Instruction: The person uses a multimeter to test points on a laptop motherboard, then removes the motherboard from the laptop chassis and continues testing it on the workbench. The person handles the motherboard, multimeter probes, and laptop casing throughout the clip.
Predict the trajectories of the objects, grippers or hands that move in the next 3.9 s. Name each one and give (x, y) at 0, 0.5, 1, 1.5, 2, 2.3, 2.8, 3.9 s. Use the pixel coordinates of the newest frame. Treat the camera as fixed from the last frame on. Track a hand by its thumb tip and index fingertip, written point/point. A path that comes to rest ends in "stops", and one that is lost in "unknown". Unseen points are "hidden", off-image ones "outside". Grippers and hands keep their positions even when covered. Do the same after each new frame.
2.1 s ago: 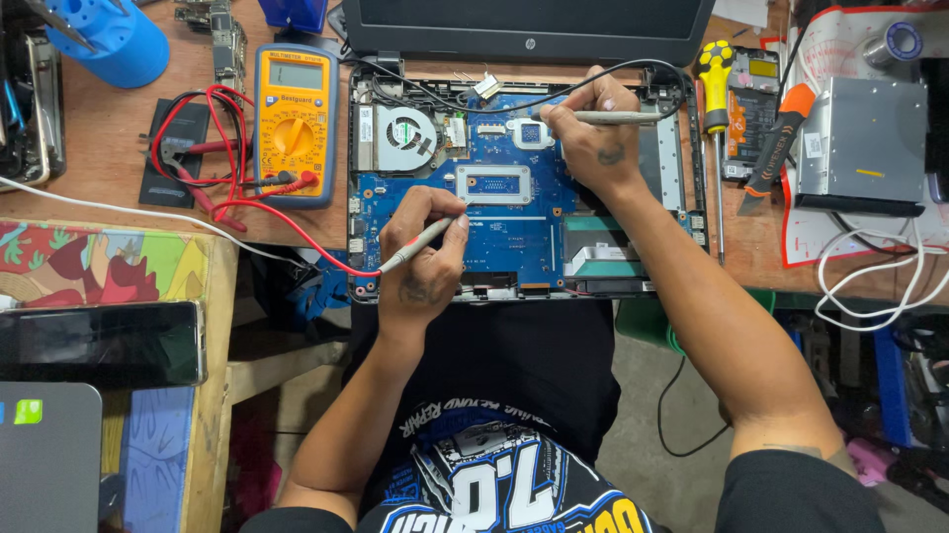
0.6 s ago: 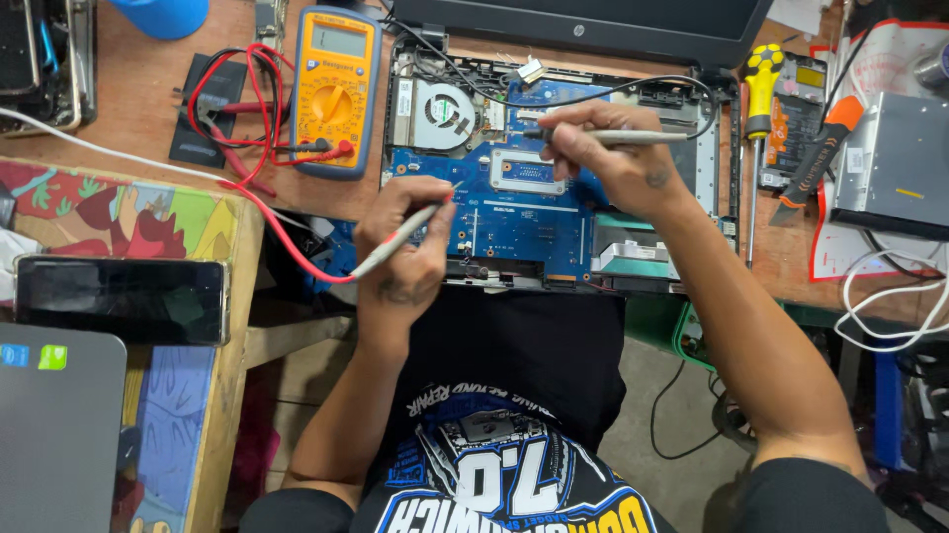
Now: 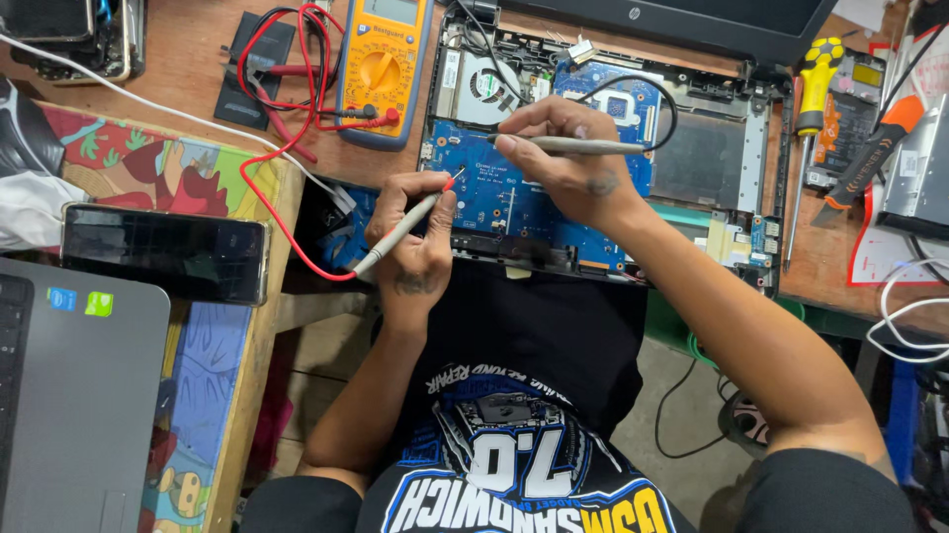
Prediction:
grey multimeter probe with red lead: (400, 230) (350, 243) (361, 244) (370, 239) (430, 244) (446, 239) (454, 243) (458, 243)
grey multimeter probe with black lead: (575, 145) (611, 145) (610, 136) (671, 195) (681, 220) (630, 233) (619, 251) (614, 251)
left hand: (450, 190)/(441, 181) (404, 194)/(399, 189) (419, 204)/(414, 198) (424, 199)/(417, 196) (495, 220)/(482, 210) (509, 228)/(502, 217) stops
right hand: (500, 142)/(505, 131) (538, 136)/(558, 137) (537, 122)/(558, 123) (599, 188)/(611, 186) (623, 213)/(613, 203) (568, 220)/(591, 222) (556, 227)/(579, 233) (552, 228)/(575, 235)

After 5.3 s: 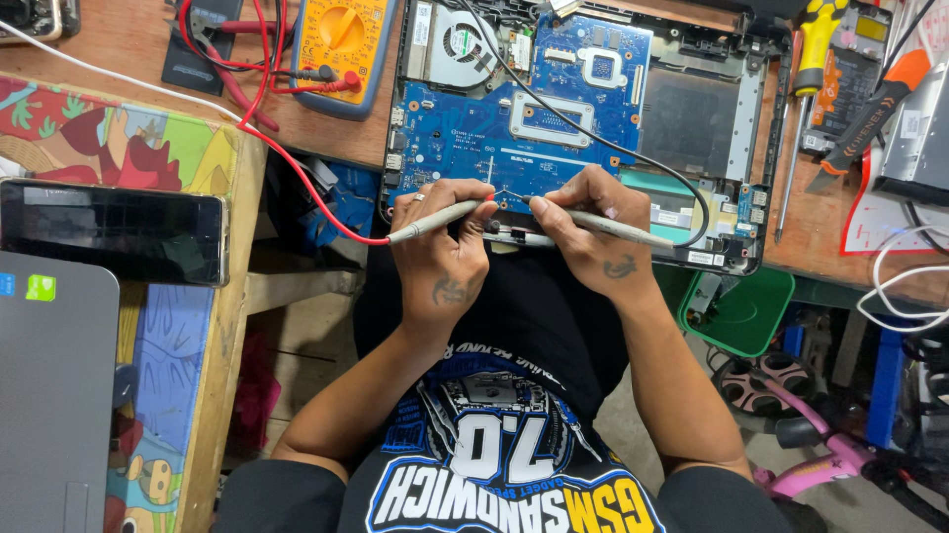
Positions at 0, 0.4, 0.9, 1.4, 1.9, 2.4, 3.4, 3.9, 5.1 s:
grey multimeter probe with red lead: (439, 219) (439, 219) (439, 219) (438, 222) (427, 217) (421, 215) (551, 203) (500, 196) (499, 210)
grey multimeter probe with black lead: (601, 224) (601, 224) (602, 224) (600, 226) (645, 201) (735, 160) (740, 173) (745, 169) (746, 161)
left hand: (498, 198)/(487, 194) (496, 198)/(486, 194) (496, 197)/(487, 195) (498, 198)/(485, 193) (489, 192)/(480, 186) (493, 195)/(481, 190) (601, 210)/(596, 196) (575, 193)/(562, 188) (564, 213)/(558, 203)
right hand: (536, 200)/(558, 207) (537, 200)/(559, 208) (536, 201)/(558, 208) (534, 201)/(556, 208) (579, 176)/(593, 185) (687, 153)/(675, 171) (685, 164)/(680, 176) (693, 164)/(686, 177) (704, 172)/(691, 179)

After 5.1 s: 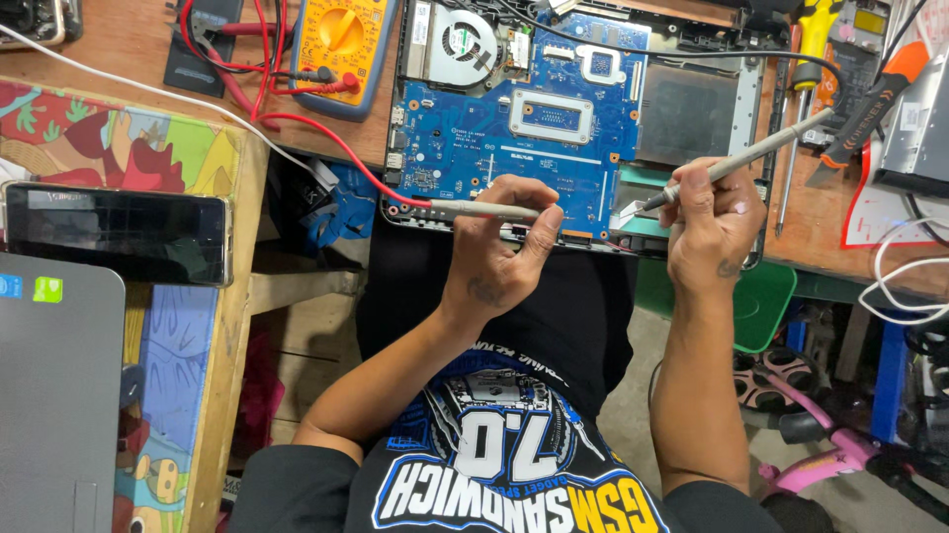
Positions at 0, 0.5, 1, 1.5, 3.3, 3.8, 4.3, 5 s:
grey multimeter probe with red lead: (492, 210) (495, 189) (471, 156) (196, 35) outside outside (295, 10) (295, 10)
grey multimeter probe with black lead: (738, 158) (695, 127) (502, 160) (250, 30) (314, 30) stops
left hand: (557, 213)/(551, 203) (561, 215)/(562, 190) (529, 198)/(543, 191) (184, 18)/(252, 37) outside outside (397, 119)/(428, 74) (388, 126)/(407, 69)
right hand: (697, 169)/(684, 177) (644, 180)/(659, 138) (535, 215)/(534, 157) (525, 213)/(551, 135) outside/(651, 17) (638, 50)/(654, 35) (645, 30)/(654, 33) (661, 20)/(673, 23)

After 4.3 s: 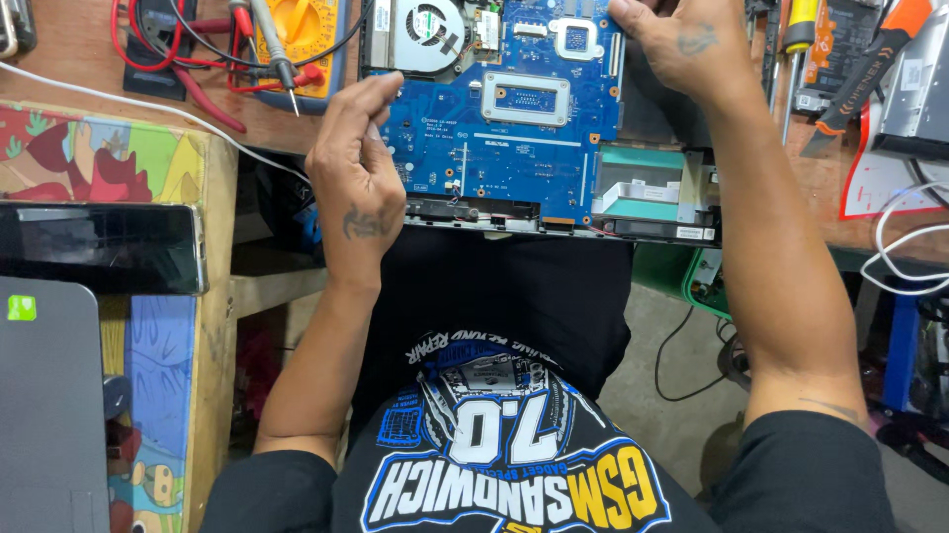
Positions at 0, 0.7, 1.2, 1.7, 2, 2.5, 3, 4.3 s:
left hand: (369, 124)/(395, 76) (362, 131)/(376, 72) (339, 138)/(342, 75) (332, 146)/(344, 97) (334, 148)/(344, 98) (346, 145)/(361, 108) (374, 164)/(402, 145) (378, 123)/(359, 73)
right hand: (623, 13)/(633, 15) (638, 2)/(651, 3) outside/(647, 30) outside/(646, 20) (634, 9)/(644, 27) (648, 2)/(645, 7) outside/(642, 3) outside/(629, 14)

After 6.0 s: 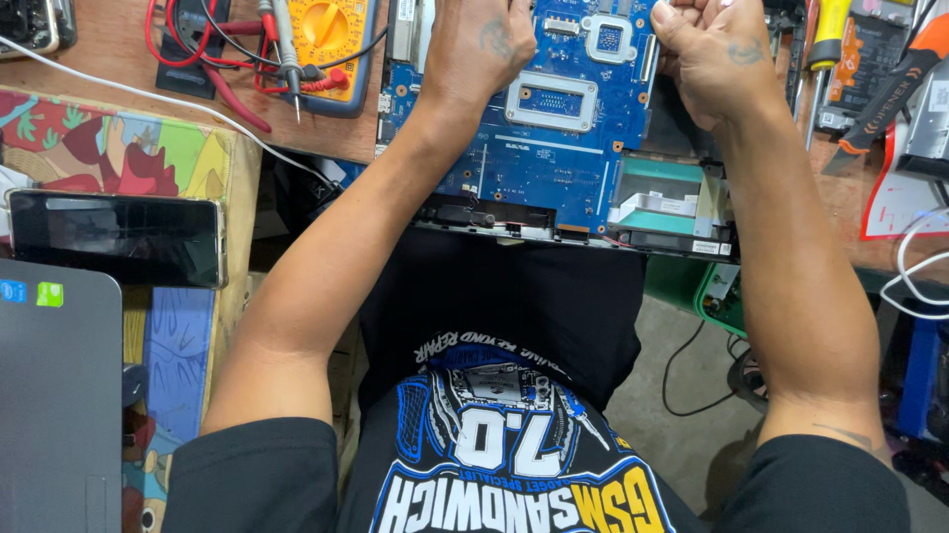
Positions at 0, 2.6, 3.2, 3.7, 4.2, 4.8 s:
blue laptop motherboard: (523, 124) (523, 124) (524, 123) (530, 121) (553, 121) (541, 121)
right hand: (655, 10)/(656, 15) (656, 3)/(664, 25) (659, 10)/(669, 29) (679, 5)/(679, 27) (698, 1)/(695, 10) outside/(681, 18)

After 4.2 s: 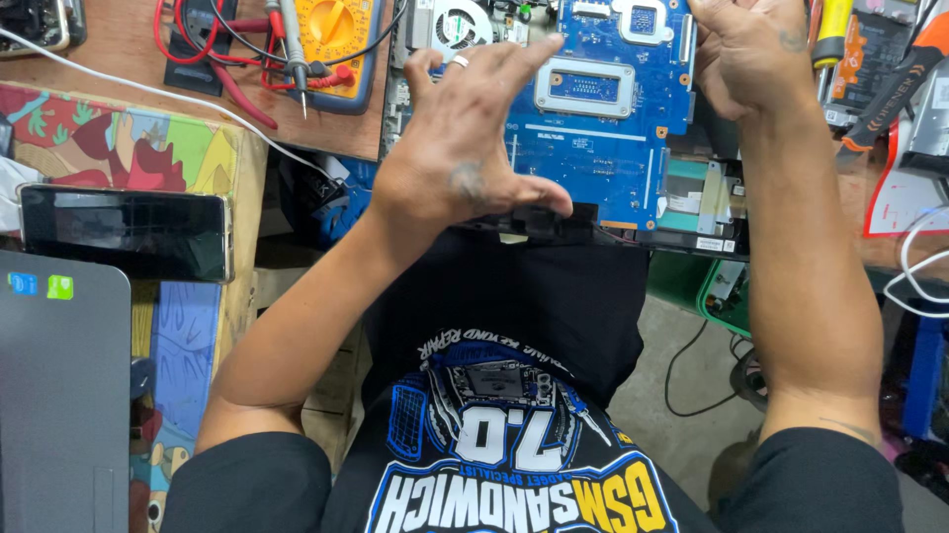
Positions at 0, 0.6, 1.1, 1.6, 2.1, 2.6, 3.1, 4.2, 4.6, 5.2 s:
blue laptop motherboard: (556, 116) (544, 115) (542, 121) (551, 123) (549, 127) (549, 128) (547, 129) (562, 131) (562, 130) (562, 157)
left hand: (565, 220)/(551, 42) (548, 218)/(542, 56) (555, 221)/(527, 73) (548, 218)/(532, 78) (542, 225)/(533, 100) (532, 231)/(534, 107) (535, 232)/(533, 111) (590, 229)/(574, 61) (306, 24)/(313, 13) (491, 76)/(495, 67)
right hand: outside/(697, 2) outside/(683, 11) (720, 104)/(724, 89) (665, 219)/(680, 192) (656, 215)/(673, 213) (649, 212)/(672, 224) (648, 211)/(671, 225) (620, 191)/(612, 156) (626, 188)/(619, 163) (611, 212)/(595, 196)

